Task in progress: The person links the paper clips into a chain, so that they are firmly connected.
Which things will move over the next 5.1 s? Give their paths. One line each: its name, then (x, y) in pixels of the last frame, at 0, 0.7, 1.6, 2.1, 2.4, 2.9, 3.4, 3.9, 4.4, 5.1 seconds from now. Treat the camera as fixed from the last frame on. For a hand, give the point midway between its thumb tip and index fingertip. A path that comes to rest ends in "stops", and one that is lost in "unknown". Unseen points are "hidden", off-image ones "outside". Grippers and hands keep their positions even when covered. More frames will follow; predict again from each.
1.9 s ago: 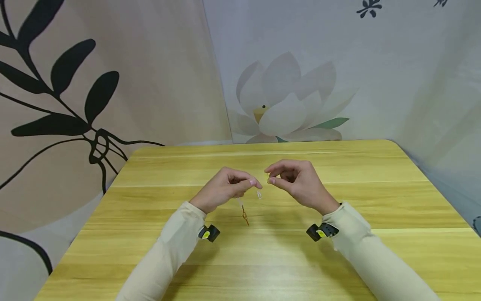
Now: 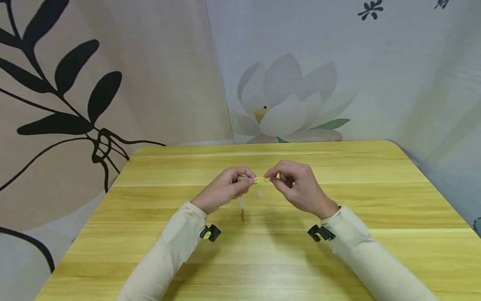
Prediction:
chain of colored paper clips: (240, 201) (239, 196) (240, 203) (239, 201) (237, 200) (235, 200) (235, 201) (239, 200) (244, 200) (255, 203)
yellow paper clip: (265, 180) (262, 176) (262, 179) (261, 180) (259, 182) (258, 183) (256, 183) (258, 180) hidden hidden
white paper clip: (260, 195) (260, 195) hidden hidden (259, 188) (260, 187) (261, 181) stops
right hand: (264, 178) (259, 173) (258, 191) (257, 192) (253, 189) (254, 186) (256, 180) (257, 177) (260, 180) (251, 203)

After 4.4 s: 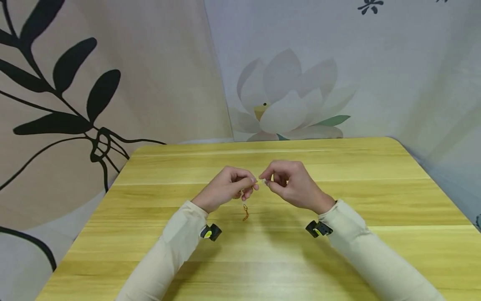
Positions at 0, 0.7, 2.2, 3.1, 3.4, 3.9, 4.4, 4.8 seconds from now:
chain of colored paper clips: (243, 200) (254, 203) (241, 193) (259, 204) (258, 208) (260, 208) stops
white paper clip: (264, 181) (262, 179) (238, 169) (259, 181) (263, 187) (265, 190) (268, 195) (267, 196)
left hand: (251, 185) (255, 178) (230, 173) (250, 186) (254, 190) (256, 192) (258, 196) (259, 196)
right hand: (259, 180) (251, 203) (284, 197) (272, 187) (270, 187) (270, 186) (270, 190) (270, 191)

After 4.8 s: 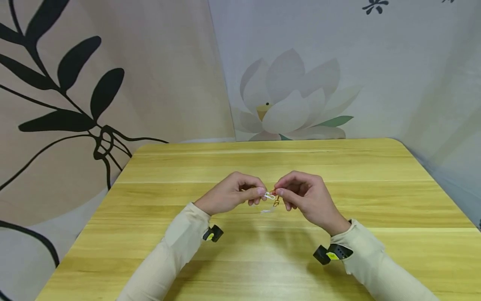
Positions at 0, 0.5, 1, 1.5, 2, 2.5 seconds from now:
right hand: (272, 190) (272, 189) (271, 187) (268, 194) (273, 196) (273, 207)

